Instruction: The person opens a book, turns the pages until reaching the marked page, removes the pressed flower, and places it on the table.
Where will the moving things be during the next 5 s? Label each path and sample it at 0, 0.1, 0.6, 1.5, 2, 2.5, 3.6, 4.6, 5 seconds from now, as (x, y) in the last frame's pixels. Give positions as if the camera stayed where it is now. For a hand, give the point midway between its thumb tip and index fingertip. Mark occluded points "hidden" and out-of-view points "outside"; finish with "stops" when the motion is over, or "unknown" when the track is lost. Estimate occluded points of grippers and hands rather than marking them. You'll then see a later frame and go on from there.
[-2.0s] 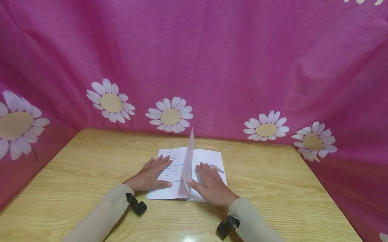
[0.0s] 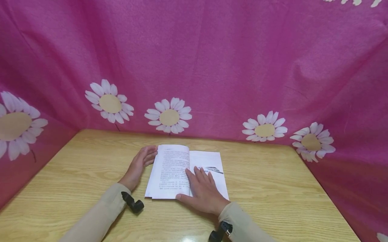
left hand: (156, 145) (156, 144) (172, 152) unknown

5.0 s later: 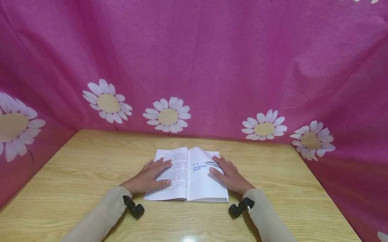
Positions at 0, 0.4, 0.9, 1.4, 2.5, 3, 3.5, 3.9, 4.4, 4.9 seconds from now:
right hand: (213, 161) (216, 159) (219, 162) (219, 161) (214, 158) (214, 157) (201, 166) (192, 173) (190, 175) (189, 177)

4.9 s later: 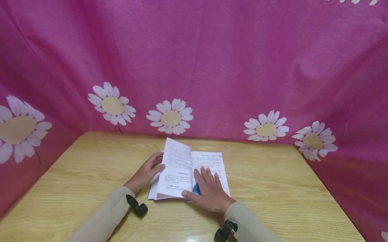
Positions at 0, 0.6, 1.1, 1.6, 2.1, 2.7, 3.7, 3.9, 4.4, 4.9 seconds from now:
left hand: (169, 156) (173, 163) (176, 167) (177, 166) (178, 167) (178, 172) stops

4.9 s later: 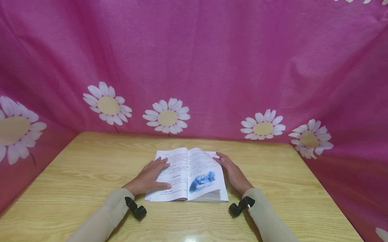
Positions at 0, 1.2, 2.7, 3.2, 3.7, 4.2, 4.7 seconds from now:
right hand: (219, 155) (220, 154) (195, 170) (192, 174) unknown

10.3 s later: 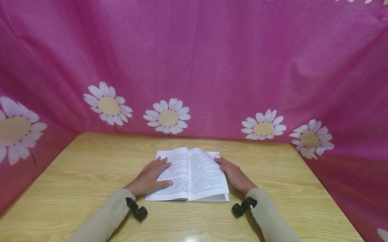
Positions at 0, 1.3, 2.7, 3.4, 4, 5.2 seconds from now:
right hand: (219, 159) (219, 161) (211, 159) (195, 173) (189, 175) (185, 178)

